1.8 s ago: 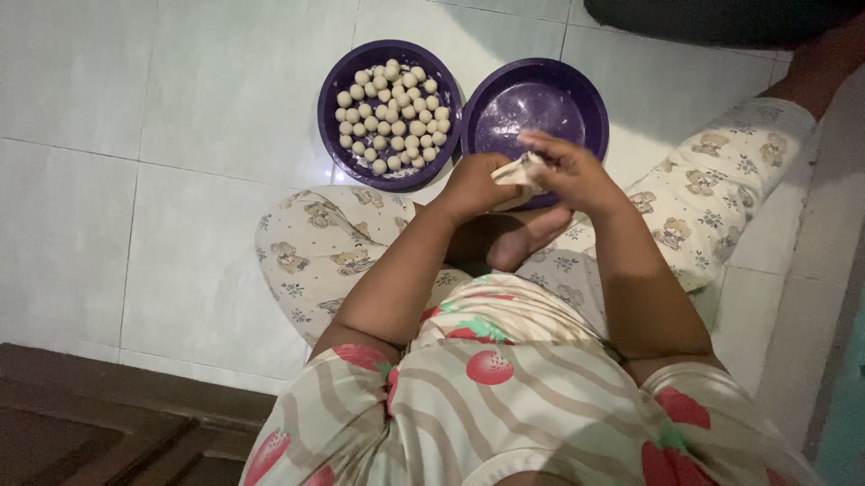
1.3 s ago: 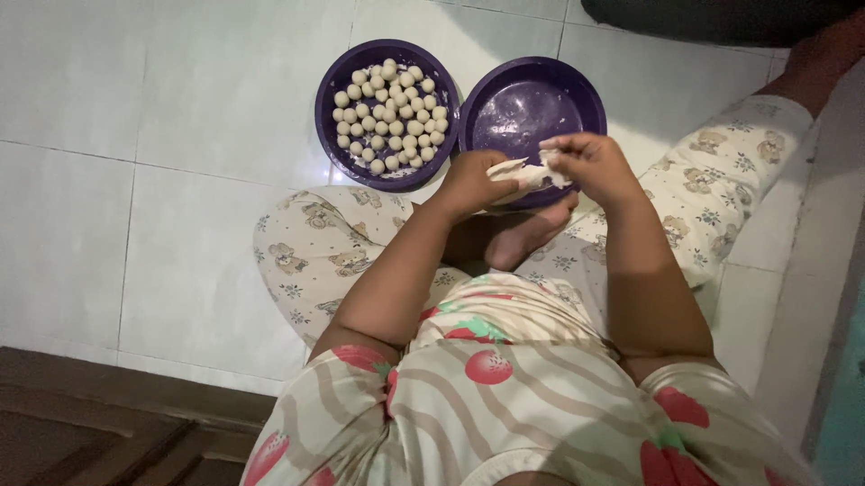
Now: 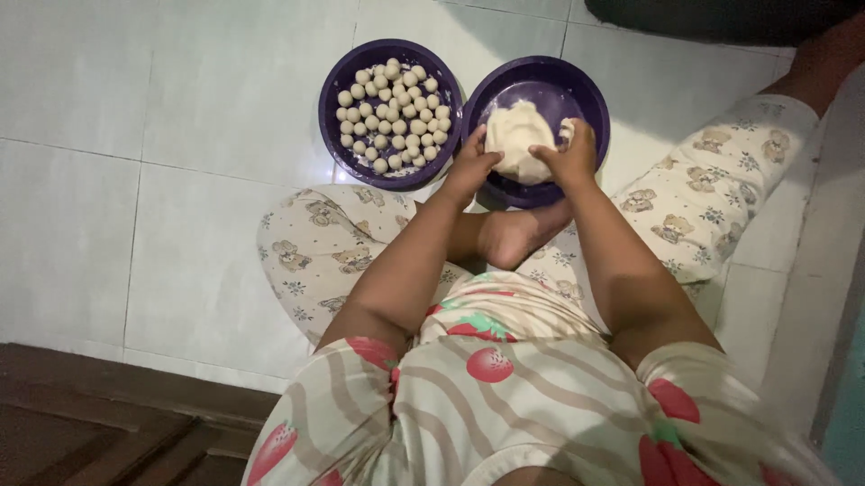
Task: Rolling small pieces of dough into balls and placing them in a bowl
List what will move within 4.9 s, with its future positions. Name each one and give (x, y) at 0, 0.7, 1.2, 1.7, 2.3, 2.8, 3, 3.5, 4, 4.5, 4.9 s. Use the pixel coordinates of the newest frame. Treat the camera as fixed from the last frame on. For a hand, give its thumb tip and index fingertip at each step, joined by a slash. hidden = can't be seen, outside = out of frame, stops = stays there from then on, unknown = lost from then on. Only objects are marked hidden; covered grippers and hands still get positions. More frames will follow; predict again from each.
small dough ball: (566, 132) (516, 159) (481, 147) (488, 161) (497, 154) (510, 154) (515, 154) (504, 156) (509, 157) (502, 155) (517, 160)
left hand: (504, 151)/(482, 124) (515, 157)/(516, 151) (481, 143)/(487, 145) (490, 155)/(495, 157) (499, 151)/(505, 150) (496, 124)/(517, 148) (488, 123)/(523, 155) (501, 139)/(515, 151) (503, 138)/(522, 156) (498, 140)/(511, 142) (512, 144)/(525, 147)
right hand: (532, 150)/(568, 122) (526, 151)/(525, 148) (536, 180)/(552, 158) (548, 163)/(566, 143) (521, 174)/(527, 147) (508, 178)/(519, 132) (517, 158)/(519, 143) (501, 185)/(511, 134) (501, 172)/(506, 140) (492, 180)/(512, 126) (508, 158)/(513, 147)

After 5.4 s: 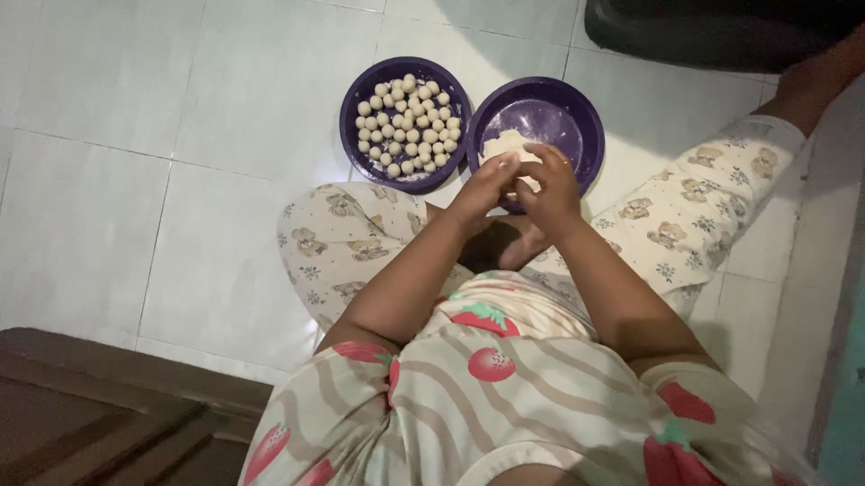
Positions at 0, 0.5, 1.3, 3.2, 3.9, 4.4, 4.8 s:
left hand: (519, 161)/(517, 158) (502, 175)/(507, 155) (499, 158)/(505, 126) (476, 159)/(488, 132) (492, 162)/(499, 132) stops
right hand: (520, 181)/(517, 175) (501, 200)/(507, 185) (513, 157)/(538, 146) (526, 170)/(522, 150) (543, 155)/(540, 127) (543, 150)/(539, 122) (537, 151)/(541, 124)

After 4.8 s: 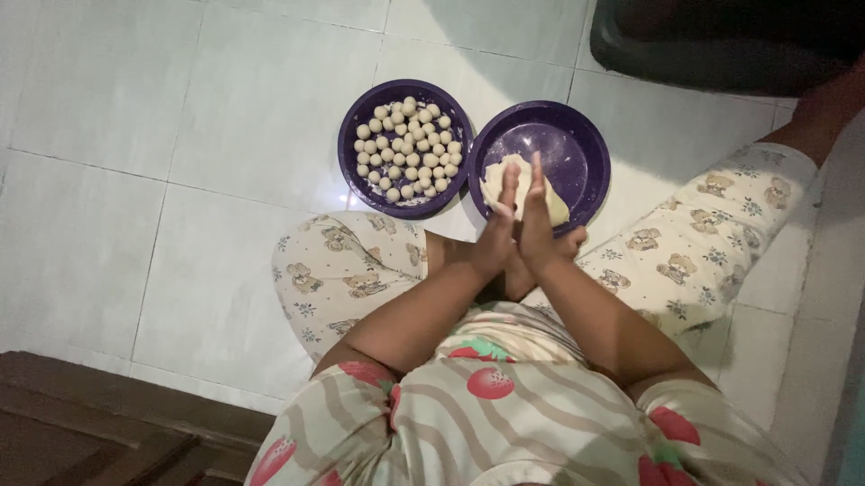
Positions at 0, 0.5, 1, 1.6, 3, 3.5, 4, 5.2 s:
left hand: (499, 199)/(507, 164) (514, 197)/(496, 160) (468, 187)/(487, 163) (477, 188)/(495, 151) (486, 182)/(488, 155) (499, 190)/(501, 164) (501, 195)/(507, 165) (491, 179)/(525, 188)
right hand: (543, 186)/(547, 155) (544, 183)/(551, 155) (518, 205)/(514, 167) (543, 182)/(536, 156) (538, 189)/(529, 170) (531, 184)/(530, 160) (534, 186)/(529, 163) (529, 195)/(528, 157)

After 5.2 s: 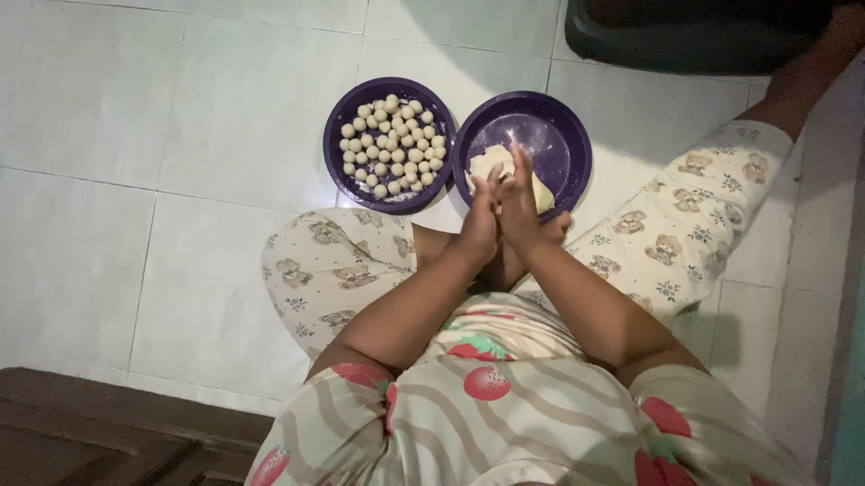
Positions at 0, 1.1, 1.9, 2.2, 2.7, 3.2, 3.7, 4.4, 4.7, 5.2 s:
left hand: (476, 173)/(510, 180) (463, 168)/(485, 169) (500, 188)/(498, 188) (484, 174)/(484, 191) (513, 174)/(509, 170) (509, 174)/(508, 161) (526, 191)/(519, 190) (515, 191)/(517, 173) (535, 210)/(541, 168) (540, 192)/(543, 173)
right hand: (513, 185)/(512, 149) (481, 195)/(492, 180) (548, 168)/(547, 168) (560, 164)/(558, 178) (526, 183)/(533, 181) (529, 181)/(529, 170) (538, 197)/(551, 186) (536, 199)/(549, 184) (530, 192)/(536, 180) (543, 183)/(549, 176)

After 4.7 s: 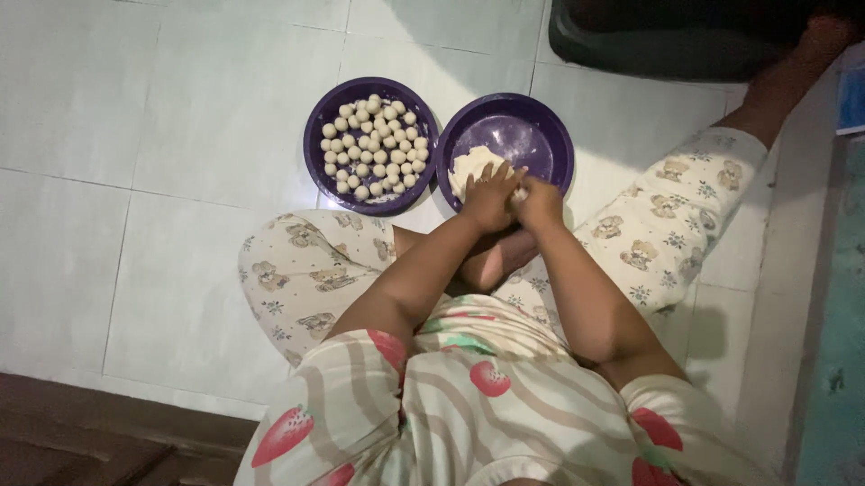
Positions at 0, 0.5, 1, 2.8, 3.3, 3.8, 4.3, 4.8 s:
large lump of dough: (482, 174) (480, 172) (479, 172) (441, 209) stops
small dough ball: hidden (527, 187) (548, 180) hidden hidden hidden hidden hidden
left hand: (516, 212)/(522, 170) (520, 194)/(524, 175) (524, 195)/(521, 174) (460, 187)/(466, 161) (448, 187)/(471, 160) (461, 188)/(476, 160) (445, 190)/(461, 150) (436, 182)/(448, 145)
right hand: (511, 193)/(517, 182) (524, 185)/(531, 178) (549, 181)/(551, 171) (490, 184)/(492, 137) (495, 190)/(490, 138) (498, 182)/(505, 138) (496, 184)/(497, 144) (487, 194)/(491, 153)

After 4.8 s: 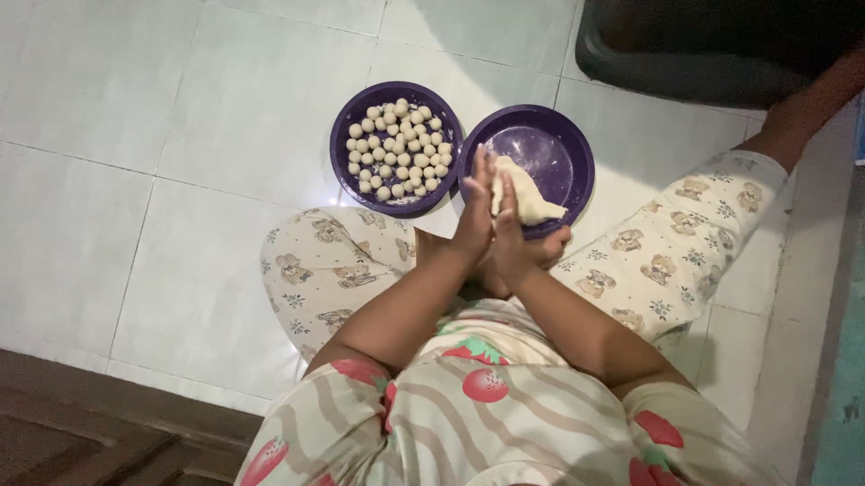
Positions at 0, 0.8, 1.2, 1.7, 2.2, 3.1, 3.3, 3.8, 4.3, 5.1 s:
small dough ball: hidden hidden hidden hidden hidden (500, 219) (499, 199) (502, 196) (512, 188) hidden
left hand: (470, 182)/(482, 148) (482, 185)/(489, 152) (472, 183)/(484, 151) (487, 183)/(488, 156) (491, 191)/(500, 161) (479, 170)/(522, 182) (473, 164)/(512, 175) (497, 187)/(510, 164) (494, 173)/(503, 174) (505, 206)/(506, 204)
right hand: (521, 197)/(525, 158) (535, 196)/(533, 161) (503, 206)/(496, 173) (535, 195)/(561, 175) (562, 190)/(549, 163) (528, 180)/(521, 147) (518, 179)/(523, 170) (497, 213)/(507, 180) (508, 198)/(518, 179) (522, 187)/(528, 166)

